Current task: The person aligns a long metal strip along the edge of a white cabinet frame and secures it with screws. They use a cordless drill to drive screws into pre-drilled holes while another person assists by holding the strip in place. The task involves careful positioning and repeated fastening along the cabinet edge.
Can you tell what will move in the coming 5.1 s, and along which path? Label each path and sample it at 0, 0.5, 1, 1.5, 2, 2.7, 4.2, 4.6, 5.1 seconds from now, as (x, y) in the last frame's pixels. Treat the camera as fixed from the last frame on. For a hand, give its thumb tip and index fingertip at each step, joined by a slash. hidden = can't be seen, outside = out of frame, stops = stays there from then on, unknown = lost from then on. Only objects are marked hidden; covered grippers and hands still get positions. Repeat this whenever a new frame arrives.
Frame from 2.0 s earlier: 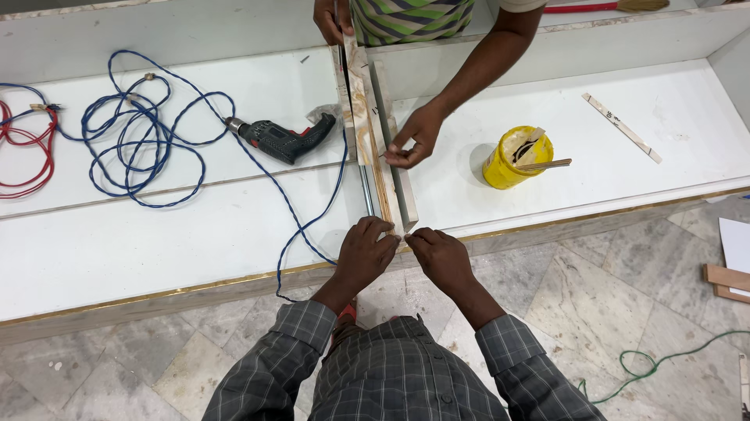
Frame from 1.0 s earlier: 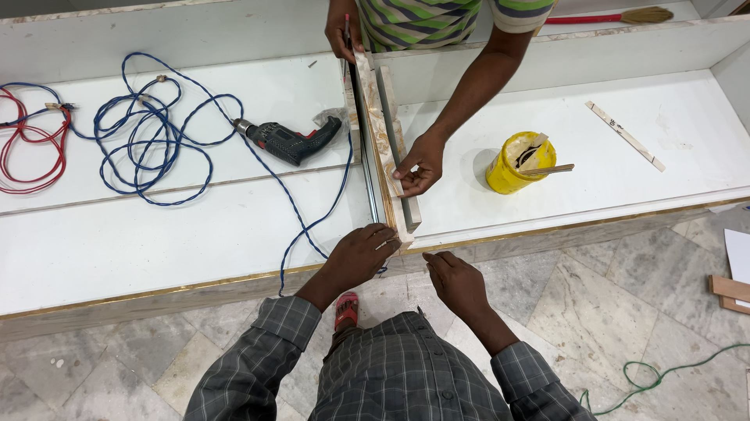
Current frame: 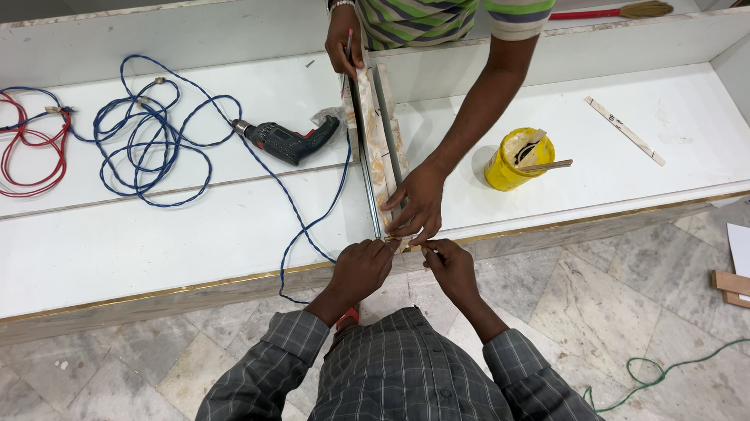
long marble-patterned edge strip: (380, 154) (380, 154) (380, 154) (380, 154) (362, 144) stops
left hand: (391, 259)/(396, 240) (402, 297)/(405, 280) (394, 296)/(396, 286) (370, 220)/(366, 207) (366, 213)/(367, 204) (386, 239)/(387, 233) (386, 240)/(380, 234) stops
right hand: (424, 250)/(423, 247) (432, 279)/(432, 276) (439, 302)/(440, 303) (434, 284)/(435, 281) (415, 275)/(416, 270) (453, 274)/(453, 269) (418, 262)/(406, 248) (410, 255)/(396, 243) (409, 253)/(397, 243)

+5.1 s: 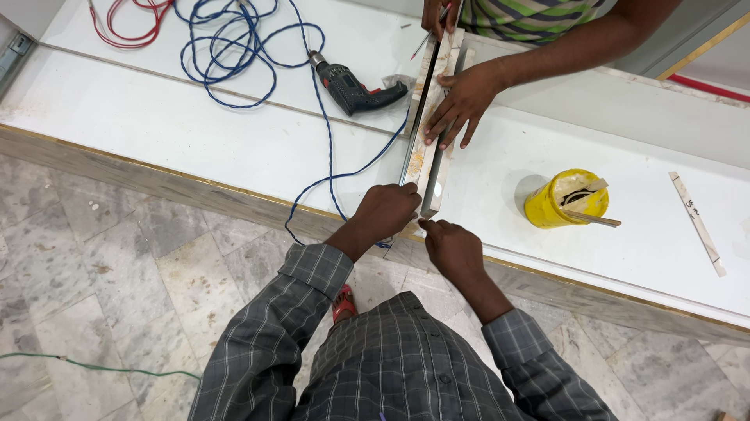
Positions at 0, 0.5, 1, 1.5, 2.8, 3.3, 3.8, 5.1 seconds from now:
long marble-patterned edge strip: (430, 119) (429, 115) (430, 117) (428, 117) (429, 102) (427, 111) (430, 111) (418, 113)
left hand: (412, 216)/(408, 208) (411, 221)/(412, 206) (411, 221)/(413, 207) (410, 221)/(412, 206) (409, 226)/(413, 208) (417, 237)/(418, 215) (427, 234)/(424, 216) (428, 225)/(419, 206)
right hand: (430, 236)/(422, 222) (425, 222)/(427, 213) (424, 222)/(426, 213) (423, 223)/(426, 215) (448, 164)/(428, 140) (453, 119)/(439, 96) (466, 91)/(446, 71) (446, 74)/(440, 72)

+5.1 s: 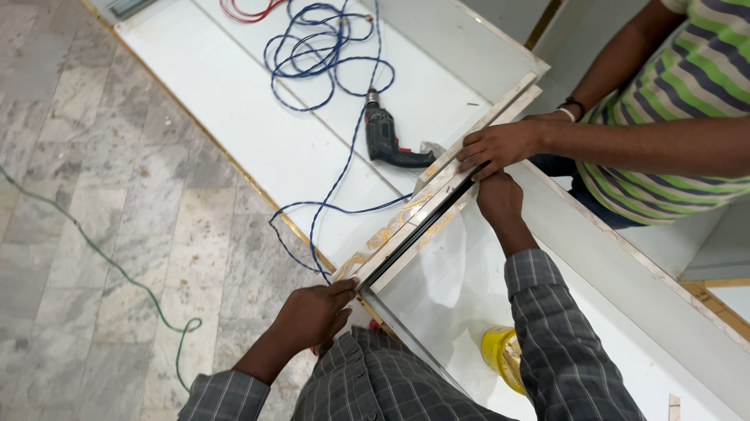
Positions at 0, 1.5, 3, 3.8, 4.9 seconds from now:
long marble-patterned edge strip: (420, 205) (412, 231) stops
left hand: (345, 314)/(352, 291) (354, 310)/(352, 301) (358, 303)/(359, 304) stops
right hand: (486, 181)/(484, 175) (381, 306)/(360, 295) (366, 310)/(363, 300) (365, 310)/(361, 299) (375, 299)/(355, 295)

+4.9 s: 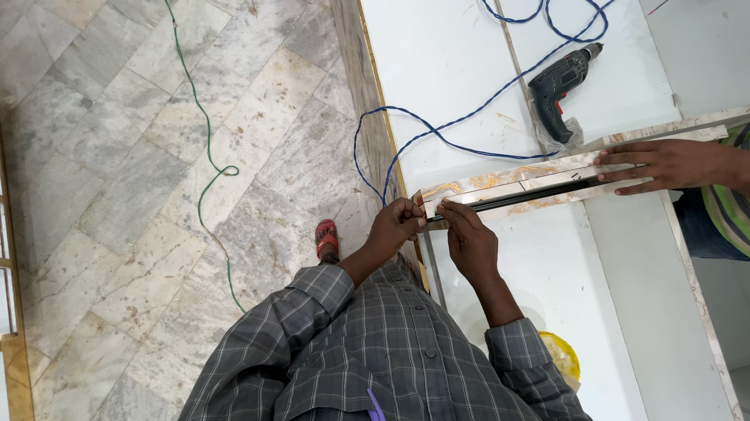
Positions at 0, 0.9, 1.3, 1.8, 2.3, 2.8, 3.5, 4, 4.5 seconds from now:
left hand: (424, 219)/(421, 216) (430, 205)/(410, 193) (429, 205)/(411, 192) (431, 207)/(410, 195) (432, 208)/(413, 196) (431, 209)/(414, 197) (431, 211)/(413, 200) (425, 212)/(410, 196) (424, 202)/(423, 199)
right hand: (452, 223)/(439, 207) (422, 249)/(446, 214) (435, 245)/(440, 217) (438, 246)/(452, 215) (417, 255)/(438, 218) (427, 251)/(445, 216) (437, 239)/(432, 224) (451, 238)/(457, 224) (454, 225)/(449, 205)

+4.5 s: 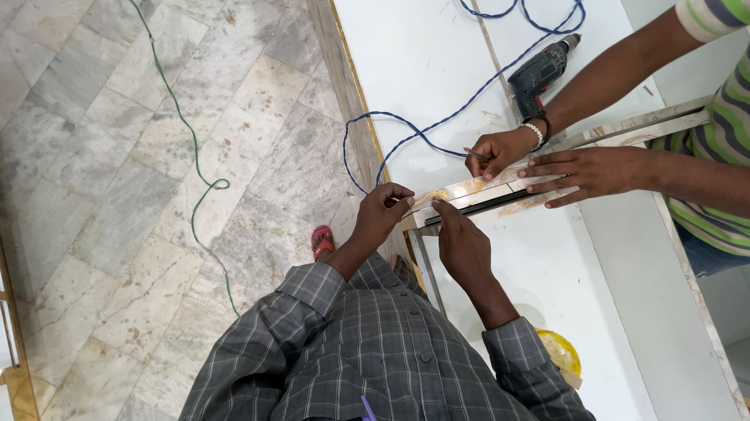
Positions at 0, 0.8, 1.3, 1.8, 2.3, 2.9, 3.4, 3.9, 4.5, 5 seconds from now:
right hand: (444, 222)/(437, 202) (445, 225)/(437, 203) (446, 224)/(438, 204) (448, 224)/(438, 205) (444, 225)/(435, 207) (458, 197)/(454, 182) (454, 197)/(453, 184) (456, 196)/(454, 184) (455, 196)/(453, 183) (454, 193)/(452, 173)

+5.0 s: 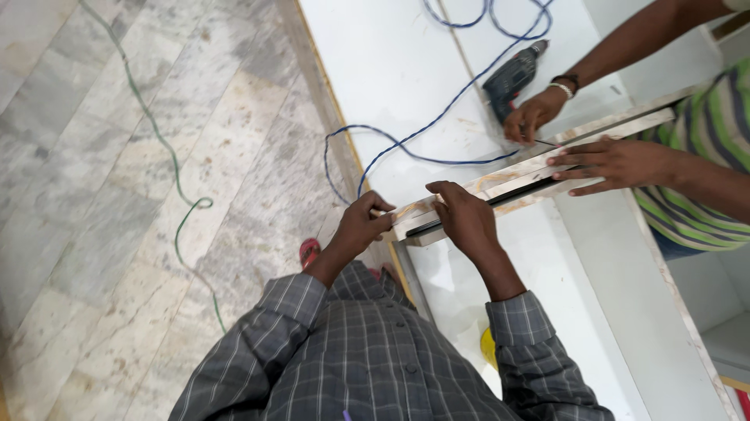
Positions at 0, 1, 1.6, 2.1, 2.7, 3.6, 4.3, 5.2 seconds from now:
left hand: (392, 216)/(388, 212) (393, 204)/(389, 202) (394, 207)/(391, 202) (394, 210)/(392, 207) (394, 206)/(387, 208) (394, 207)/(386, 205) (399, 207)/(394, 199) (397, 195)/(392, 186)
right hand: (435, 205)/(432, 186) (435, 195)/(432, 180) (449, 214)/(431, 200) (416, 221)/(427, 208) (418, 218)/(423, 203) (418, 218)/(425, 203) (434, 182)/(426, 174) (478, 191)/(472, 170)

